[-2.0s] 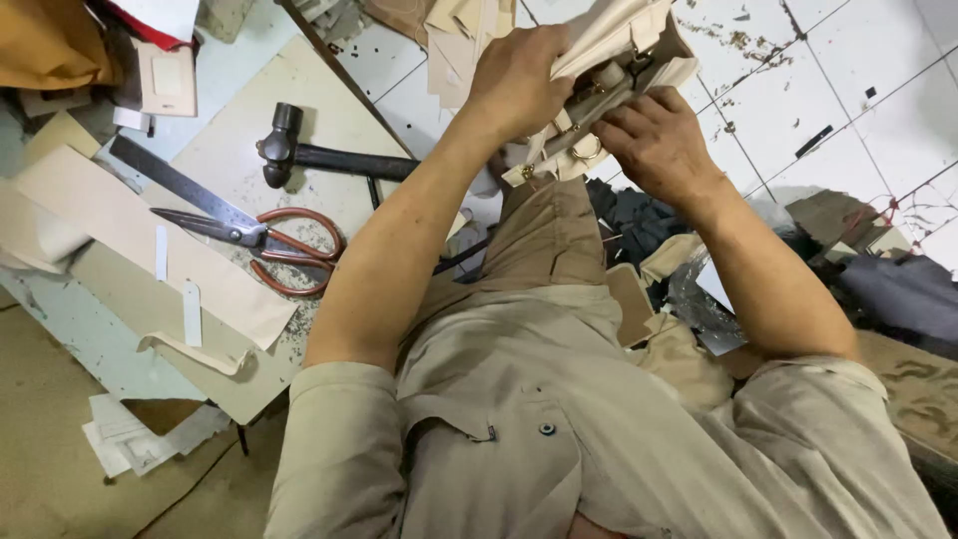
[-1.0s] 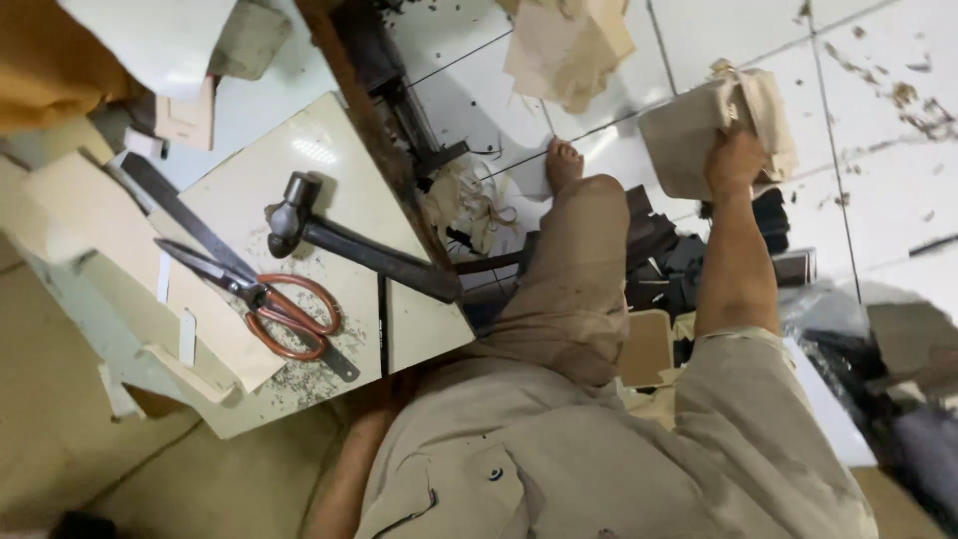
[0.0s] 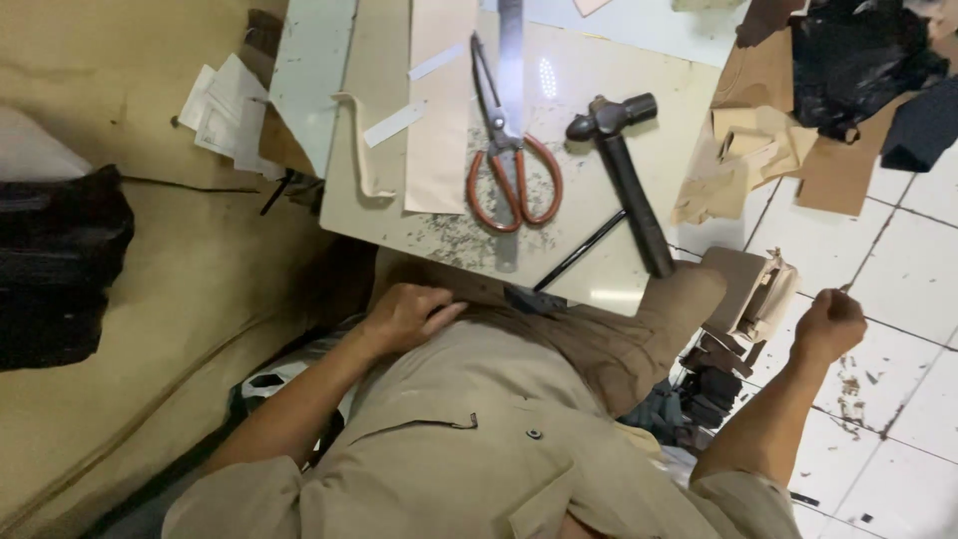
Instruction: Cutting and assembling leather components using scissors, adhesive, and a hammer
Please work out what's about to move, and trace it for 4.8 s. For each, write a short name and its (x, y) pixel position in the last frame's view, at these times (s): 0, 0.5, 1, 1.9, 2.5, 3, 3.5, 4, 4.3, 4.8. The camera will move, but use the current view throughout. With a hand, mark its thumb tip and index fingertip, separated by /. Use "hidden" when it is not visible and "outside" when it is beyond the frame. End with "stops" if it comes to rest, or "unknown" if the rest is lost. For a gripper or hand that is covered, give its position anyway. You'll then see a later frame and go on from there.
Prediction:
large red-handled scissors: (503, 142) (503, 142) (565, 112) (578, 118) stops
small white template strip: (436, 63) (436, 63) (461, 71) (526, 91) (531, 193) (537, 192) (484, 158) stops
narrow beige leather strip: (361, 148) (361, 148) (361, 148) (361, 148) (426, 175) (399, 116) (435, 122) (440, 136) hidden hidden
left hand: (457, 310)/(439, 314) (441, 161)/(428, 163) (525, 32)/(515, 15) (529, 109)/(528, 100) (452, 95)/(447, 76) (447, 168)/(444, 161) (461, 128)/(474, 109) (459, 139)/(479, 115) stops
right hand: (825, 296)/(832, 293) (608, 189)/(619, 169) (569, 153)/(582, 112) (560, 163)/(580, 131) (535, 193)/(539, 191) (539, 196)/(549, 178) (484, 172)/(500, 137) (482, 163)/(482, 130) stops

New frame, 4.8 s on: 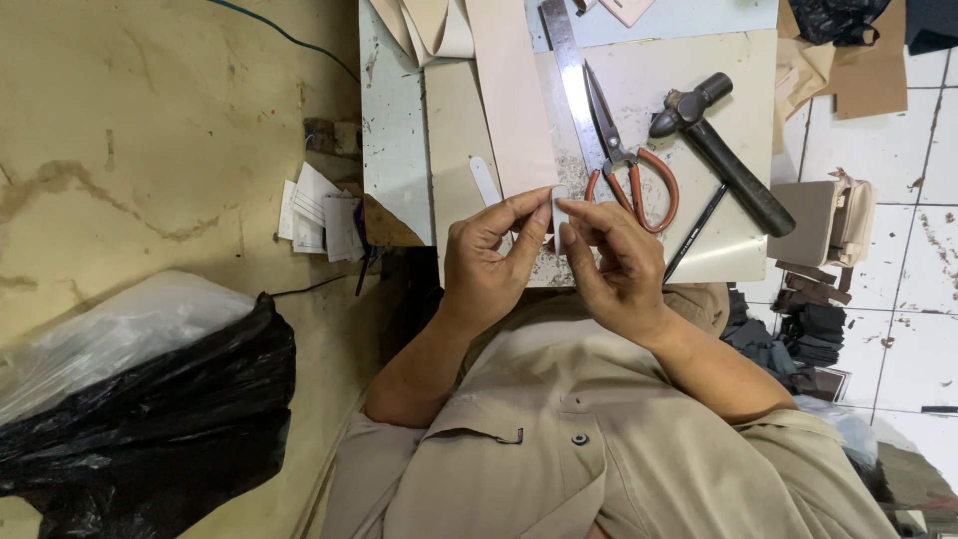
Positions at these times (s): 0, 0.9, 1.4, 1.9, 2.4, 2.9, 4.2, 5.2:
large red-handled scissors: (615, 156) (615, 156) (604, 164) (610, 163) (644, 223) (628, 219) stops
small white template strip: (560, 219) (559, 213) (562, 198) (567, 189) (611, 196) (609, 202) (600, 208) (596, 209)
narrow beige leather strip: hidden (536, 181) (493, 135) stops
left hand: (544, 215)/(553, 192) (518, 180)/(519, 157) (559, 188)/(560, 185) (560, 178)/(565, 182) (608, 179)/(609, 184) (605, 190)/(606, 192) (597, 193)/(599, 195) (592, 197)/(597, 197)
right hand: (566, 225)/(560, 200) (568, 218)/(569, 198) (609, 188)/(629, 154) (608, 206)/(622, 162) (634, 250)/(618, 223) (610, 254)/(606, 235) (608, 257)/(604, 237) (614, 267)/(612, 236)

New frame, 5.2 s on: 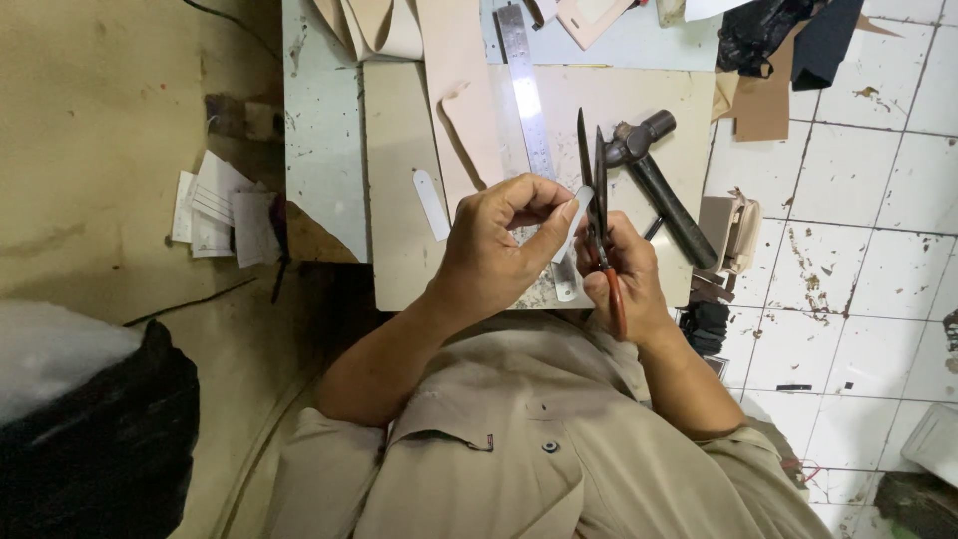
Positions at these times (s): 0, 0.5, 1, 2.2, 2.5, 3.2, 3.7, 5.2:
large red-handled scissors: (597, 232) (597, 240) (592, 235) (657, 196) (659, 182) (588, 240) stops
small white template strip: (573, 220) (574, 213) (573, 216) (575, 213) (548, 193) (552, 197) stops
right hand: (586, 280)/(576, 240) (587, 291)/(566, 235) (574, 285)/(565, 237) (589, 214)/(621, 189) (593, 200)/(629, 174) (576, 290)/(556, 234) (571, 276)/(554, 234) (574, 280)/(558, 236)

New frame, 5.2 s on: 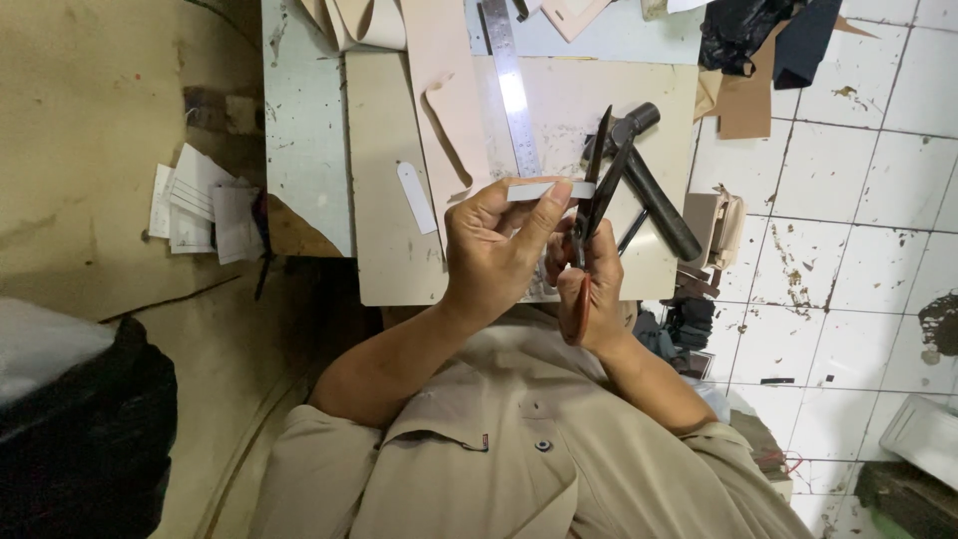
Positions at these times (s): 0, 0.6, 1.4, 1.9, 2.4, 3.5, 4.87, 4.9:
large red-handled scissors: (584, 229) (588, 231) (590, 233) (594, 238) (598, 244) (606, 247) (661, 179) (659, 178)
small white template strip: (549, 190) (550, 186) (554, 188) (555, 189) (554, 188) (562, 187) (592, 185) (591, 189)
left hand: (564, 191)/(563, 190) (574, 187)/(571, 189) (577, 187)/(572, 193) (571, 189)/(568, 197) (567, 194)/(566, 205) (573, 203)/(519, 228) (587, 220)/(583, 195) (589, 222)/(585, 195)
right hand: (568, 274)/(551, 231) (578, 281)/(557, 228) (590, 286)/(558, 226) (590, 289)/(565, 230) (593, 293)/(566, 238) (601, 295)/(578, 246) (597, 195)/(634, 163) (595, 197)/(631, 163)

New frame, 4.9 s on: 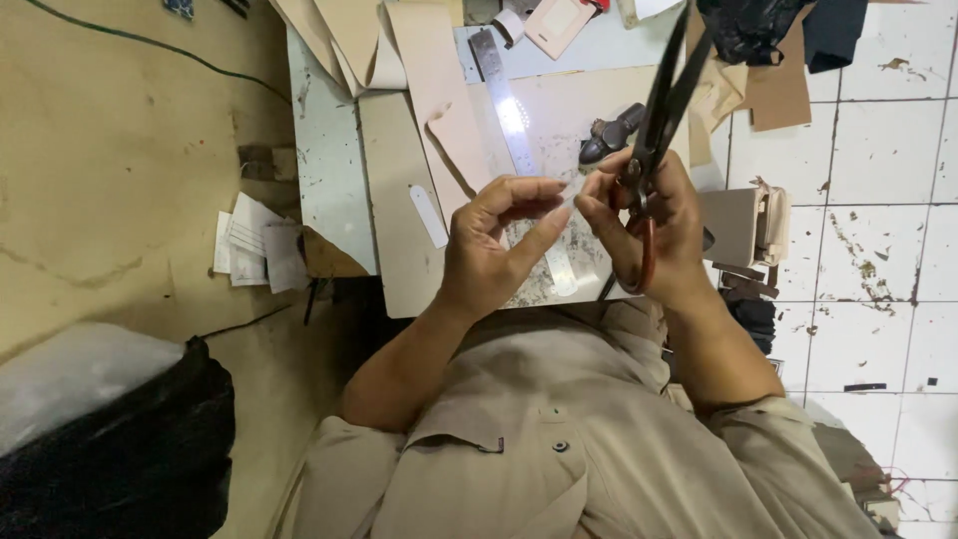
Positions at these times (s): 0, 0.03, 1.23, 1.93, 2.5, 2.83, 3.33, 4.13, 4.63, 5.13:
large red-handled scissors: (638, 174) (635, 172) (600, 208) (599, 206) (604, 207) (609, 210) (608, 208) (611, 212) (614, 219) (619, 222)
small white template strip: (575, 187) (574, 190) (590, 174) (592, 175) (591, 177) stops
left hand: (570, 218)/(564, 196) (571, 220)/(565, 196) (592, 183)/(586, 180) (594, 180)/(586, 179) (593, 182)/(586, 181) (594, 186)/(589, 186) (596, 184)/(591, 184) (591, 185)/(588, 184) (593, 188)/(591, 189) (592, 191)/(587, 194)
right hand: (581, 196)/(610, 162) (579, 197)/(607, 162) (592, 245)/(575, 218) (589, 242)/(572, 217) (589, 250)/(581, 230) (597, 251)/(586, 233) (595, 247)/(585, 228) (598, 248)/(589, 230) (602, 257)/(590, 222) (610, 251)/(592, 219)

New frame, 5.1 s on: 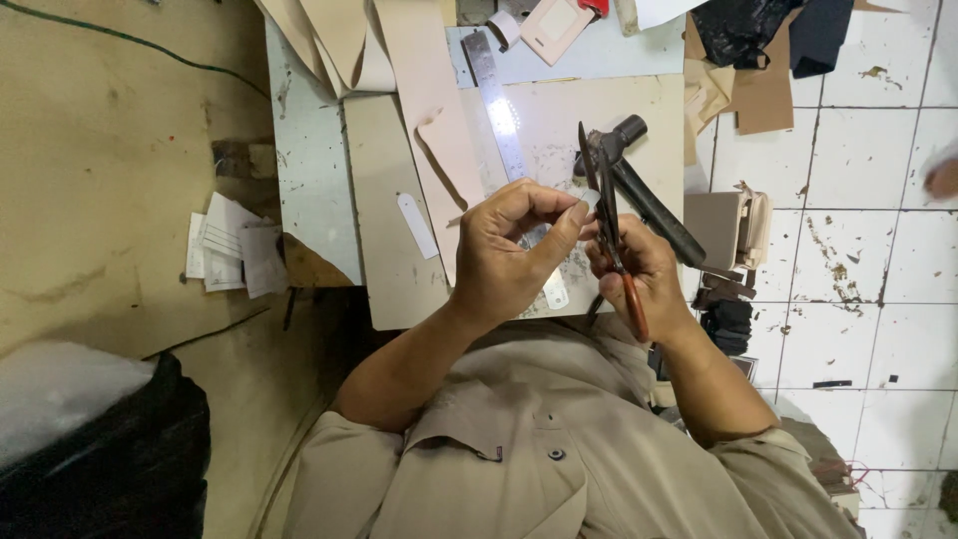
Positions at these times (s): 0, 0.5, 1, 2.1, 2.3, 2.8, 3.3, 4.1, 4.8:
large red-handled scissors: (611, 240) (613, 240) (635, 194) (652, 164) (658, 158) stops
small white template strip: (587, 202) (586, 205) (561, 148) (608, 86) stops
left hand: (583, 212)/(578, 213) (583, 216)/(581, 216) (562, 156)/(559, 154) (603, 97)/(599, 93) stops
right hand: (602, 271)/(584, 233) (604, 279)/(582, 235) (626, 215)/(601, 195) (640, 184)/(624, 166) (647, 183)/(632, 168) (648, 185)/(641, 165) (648, 187)/(642, 168) stops

